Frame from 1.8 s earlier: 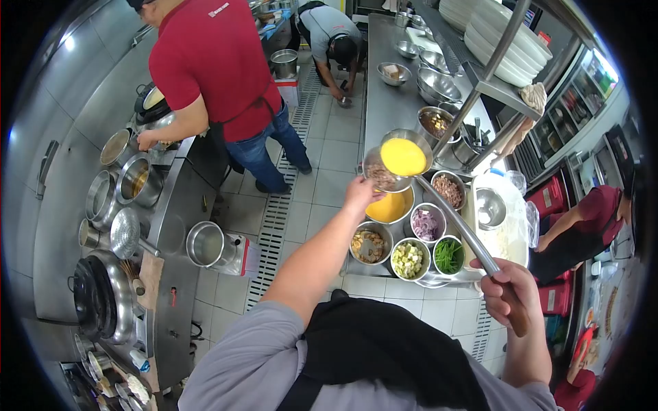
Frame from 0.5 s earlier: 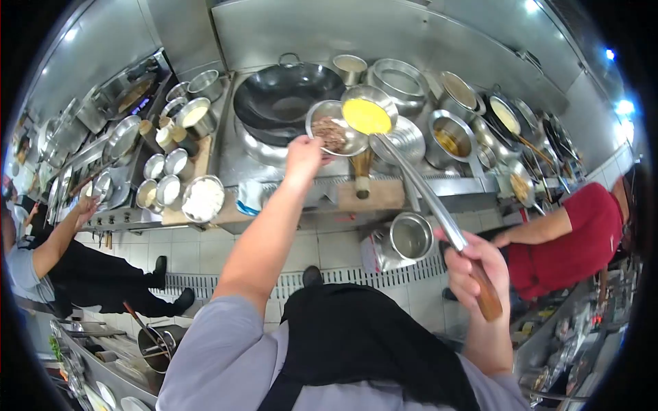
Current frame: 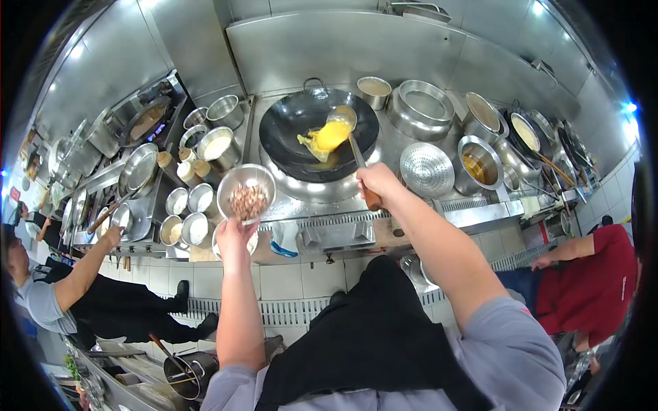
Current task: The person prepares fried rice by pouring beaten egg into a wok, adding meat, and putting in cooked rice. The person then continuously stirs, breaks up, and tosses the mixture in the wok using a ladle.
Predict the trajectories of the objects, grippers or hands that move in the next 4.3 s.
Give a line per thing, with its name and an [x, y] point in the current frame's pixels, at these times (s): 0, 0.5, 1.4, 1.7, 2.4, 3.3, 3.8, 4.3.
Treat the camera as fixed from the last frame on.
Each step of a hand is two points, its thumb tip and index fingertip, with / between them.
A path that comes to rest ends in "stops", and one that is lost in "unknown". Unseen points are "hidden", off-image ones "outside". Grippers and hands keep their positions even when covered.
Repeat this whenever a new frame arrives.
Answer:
long steel ladle with wooden handle: [355, 150] [344, 121] [350, 172] [355, 170] stops
small steel meat bowl: [247, 192] [255, 210] [365, 202] [327, 217] [326, 221] [322, 222] [319, 225] [335, 224]
left hand: [236, 213]/[239, 215] [240, 226]/[245, 223] [356, 207]/[351, 202] [322, 229]/[318, 224] [313, 237]/[309, 232] [311, 232]/[307, 230] [307, 234]/[303, 234] [317, 235]/[316, 241]
right hand: [357, 172]/[357, 179] [375, 166]/[378, 141] [404, 211]/[394, 183] [406, 217]/[404, 190] [415, 214]/[428, 192] [433, 217]/[443, 197] [433, 220]/[441, 200] [408, 208]/[418, 186]

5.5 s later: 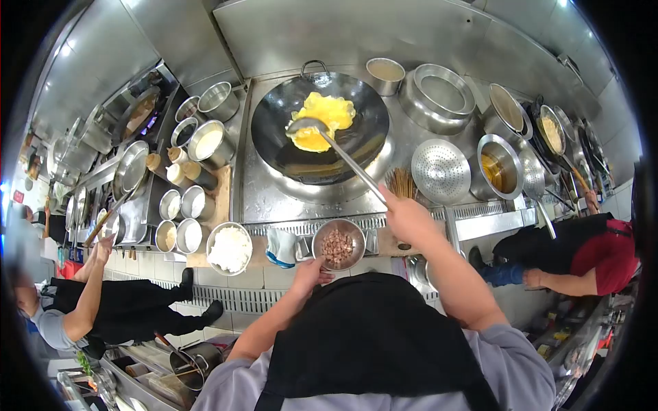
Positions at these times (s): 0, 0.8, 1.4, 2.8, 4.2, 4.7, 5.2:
long steel ladle with wooden handle: [352, 164] [365, 147] [359, 151] [346, 158] [371, 150] [379, 140] [386, 131]
left hand: [321, 253]/[324, 262] [288, 244]/[296, 259] [331, 184]/[324, 186] [340, 177]/[331, 183] [271, 263]/[274, 264] unknown
right hand: [394, 210]/[387, 184] [404, 196]/[398, 170] [382, 200]/[378, 174] [387, 207]/[376, 178] [408, 194]/[389, 162] unknown

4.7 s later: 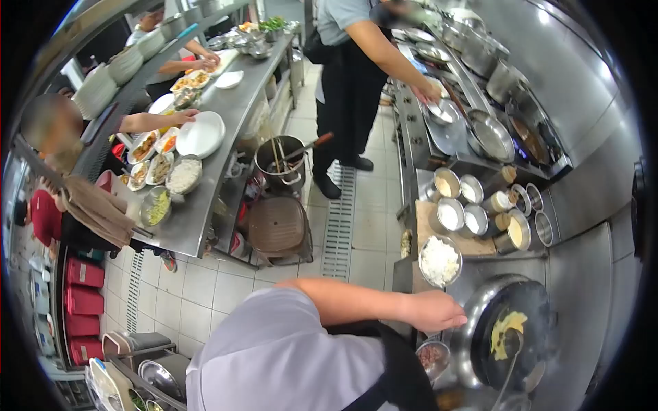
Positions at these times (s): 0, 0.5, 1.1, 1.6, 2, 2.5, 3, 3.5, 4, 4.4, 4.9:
long steel ladle with wooden handle: [502, 387] [502, 391] [503, 390] [484, 407] [485, 404] [504, 398] [490, 403] [508, 395] [474, 408] [469, 406] outside
small steel meat bowl: [432, 360] [432, 360] [432, 360] [432, 360] [432, 360] [432, 360] [432, 360] [432, 360] [432, 360] [435, 360] [540, 334]

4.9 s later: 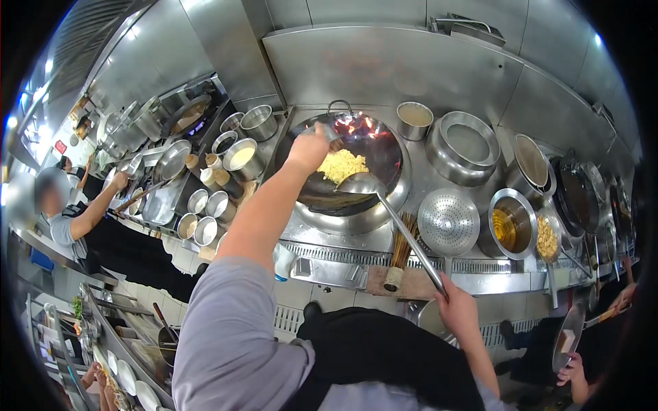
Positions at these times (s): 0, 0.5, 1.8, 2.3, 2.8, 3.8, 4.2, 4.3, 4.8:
long steel ladle with wooden handle: [406, 234] [403, 208] hidden hidden [418, 246] [377, 197] [373, 194] [373, 206] [370, 212]
left hand: [315, 142]/[314, 135] [312, 147]/[309, 142] [493, 402]/[491, 393] [470, 377]/[466, 371] [391, 359]/[391, 349] [334, 223]/[322, 223] [333, 220]/[321, 220] [334, 214]/[324, 212] [334, 217]/[326, 213]
right hand: [438, 293]/[443, 272] [435, 255]/[439, 235] unknown

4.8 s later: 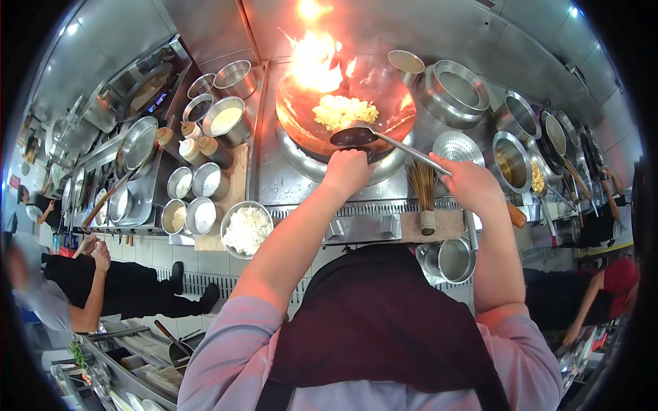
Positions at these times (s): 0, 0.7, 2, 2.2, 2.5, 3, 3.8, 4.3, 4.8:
long steel ladle with wooden handle: [416, 155] [414, 130] [399, 130] [411, 139] [439, 150] [443, 121] [398, 123] hidden hidden
black wok: [345, 108] [347, 121] [343, 108] stops
steel rice bowl: [247, 229] [247, 229] [247, 230] [247, 206] [298, 96] [352, 76] [283, 350] outside outside
left hand: [372, 166]/[360, 163] [370, 179]/[356, 178] [242, 249]/[246, 246] [235, 228]/[239, 224] [272, 102]/[265, 107] [342, 83]/[339, 78] [279, 366]/[280, 360] outside outside
right hand: [449, 177]/[436, 154] [448, 164]/[437, 140] [435, 161]/[425, 138] [449, 176]/[442, 152] [469, 183]/[465, 160] [481, 164]/[475, 140] [427, 132]/[418, 117] outside outside

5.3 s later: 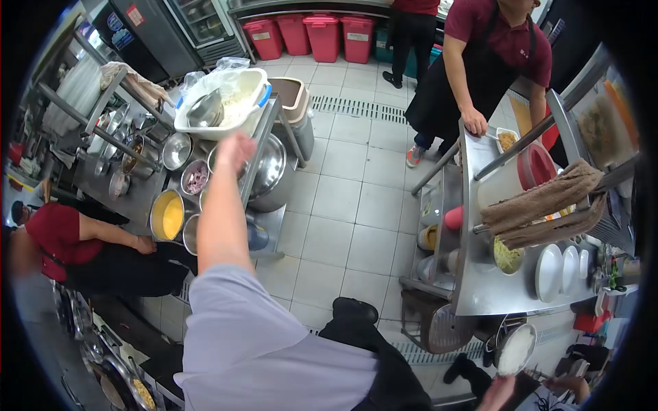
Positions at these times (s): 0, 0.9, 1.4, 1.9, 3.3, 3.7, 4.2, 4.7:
steel rice bowl: [517, 349] outside hidden outside outside [164, 293] [197, 192] hidden
left hand: [244, 131]/[250, 137] outside unknown
right hand: [508, 372]/[508, 366] outside outside outside outside [164, 277]/[167, 272] [159, 158]/[170, 165] outside

